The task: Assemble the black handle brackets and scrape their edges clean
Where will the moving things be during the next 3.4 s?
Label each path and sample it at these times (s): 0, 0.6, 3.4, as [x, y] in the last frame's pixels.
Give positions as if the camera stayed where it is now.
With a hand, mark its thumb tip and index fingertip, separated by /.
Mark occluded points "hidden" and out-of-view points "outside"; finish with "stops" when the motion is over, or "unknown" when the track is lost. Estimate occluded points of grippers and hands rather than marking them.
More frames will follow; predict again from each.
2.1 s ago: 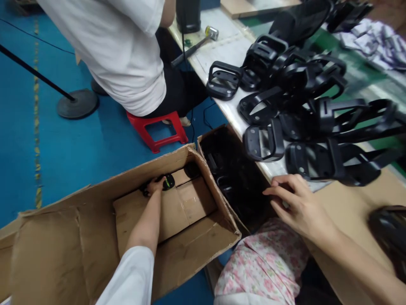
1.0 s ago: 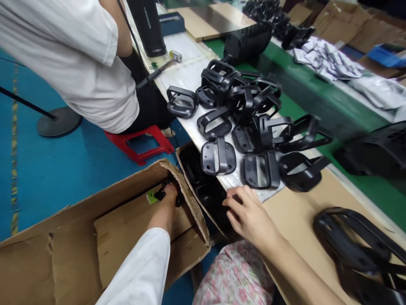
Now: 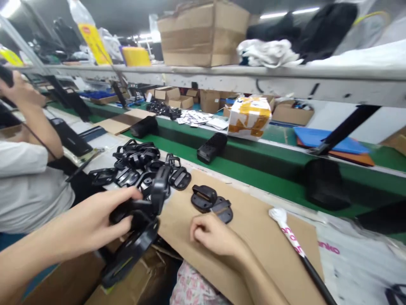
bunch of black handle brackets: [154, 269] [227, 218] [199, 207]
right hand: [201, 230]/[194, 239] [254, 197]/[247, 194] [163, 232]/[156, 219]

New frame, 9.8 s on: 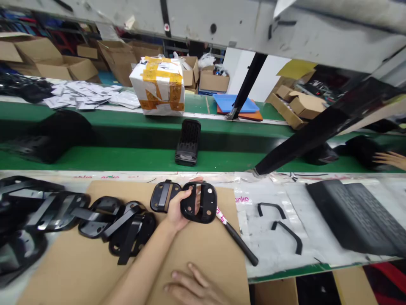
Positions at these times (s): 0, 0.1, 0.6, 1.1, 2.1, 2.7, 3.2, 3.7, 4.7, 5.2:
black handle bracket: [199, 202] [200, 201] [205, 195] [198, 195] [198, 196] [198, 198] [199, 200] [197, 201] [204, 200] [207, 205]
left hand: [191, 191]/[199, 176] [192, 190]/[201, 177] [196, 183]/[205, 173] [192, 180]/[195, 177] [192, 182]/[196, 197] [187, 178]/[195, 192] [191, 180]/[196, 192] unknown
right hand: outside/[162, 299] outside/[167, 279] outside [208, 180]/[205, 180] [207, 182]/[202, 176] [216, 177]/[215, 177] [207, 183]/[204, 183] [204, 185]/[204, 182] [208, 185]/[202, 182] [209, 185]/[201, 184]

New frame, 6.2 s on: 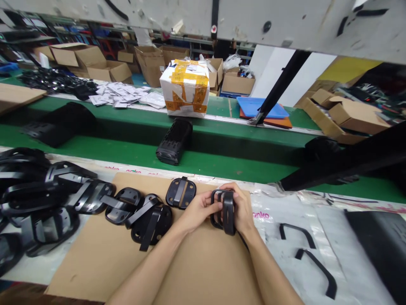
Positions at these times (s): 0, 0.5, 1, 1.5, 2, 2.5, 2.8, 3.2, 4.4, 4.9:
black handle bracket: [224, 211] [225, 215] [227, 219] [232, 220] [230, 214] [214, 192] [218, 206] [217, 198] [222, 201] [221, 202]
hammer with white-wrapped head: [245, 235] [245, 235] [245, 235] [245, 235] [245, 235] [245, 235] [255, 236] [260, 238] [236, 236] [236, 237]
left hand: [225, 205]/[225, 199] [223, 210]/[222, 201] [216, 193]/[217, 207] [220, 194]/[222, 209] [224, 207]/[218, 216] [206, 191]/[207, 196] [206, 200]/[207, 203] [210, 195]/[203, 205] [208, 201]/[205, 203] [208, 201]/[206, 204]
right hand: [234, 191]/[222, 192] [236, 191]/[222, 193] [233, 193]/[220, 196] [233, 188]/[229, 203] [242, 194]/[237, 204] [241, 231]/[241, 220] [261, 253]/[260, 248] [263, 268]/[254, 254] [244, 273]/[242, 257] [248, 265]/[245, 252]

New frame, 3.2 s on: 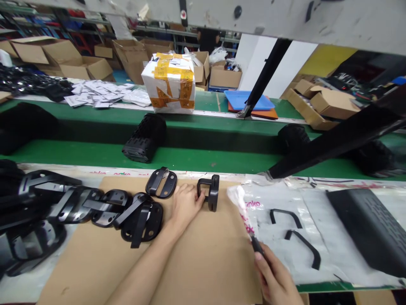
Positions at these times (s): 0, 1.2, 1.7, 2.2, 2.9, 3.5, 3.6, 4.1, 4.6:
black handle bracket: [210, 192] [215, 195] [214, 196] [218, 202] [225, 211] [217, 207] [217, 207] [218, 199] [215, 198]
hammer with white-wrapped head: [248, 225] [229, 228] [233, 228] [250, 202] [242, 188] [233, 184] [232, 184] [237, 177] [239, 232]
right hand: [256, 253]/[248, 241] [239, 260]/[237, 245] [242, 252]/[239, 241] [230, 234]/[236, 223] [230, 214]/[234, 222] [225, 206]/[231, 213] [225, 206]/[230, 212] [232, 199]/[229, 194] [245, 264]/[243, 249]

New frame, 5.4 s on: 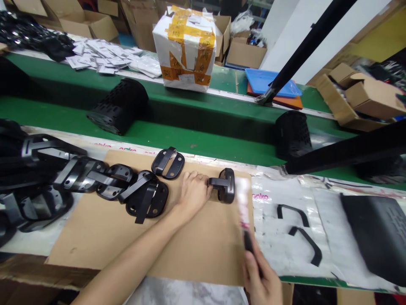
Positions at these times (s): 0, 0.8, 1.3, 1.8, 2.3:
black handle bracket: [223, 185] [224, 184] [217, 195] [206, 212] [217, 217]
hammer with white-wrapped head: [245, 220] [259, 218] [247, 211] [237, 192] [237, 192]
right hand: [250, 255]/[250, 237] [251, 254]/[253, 240] [252, 238]/[253, 221] [229, 217]/[227, 198] [228, 206]/[227, 192]

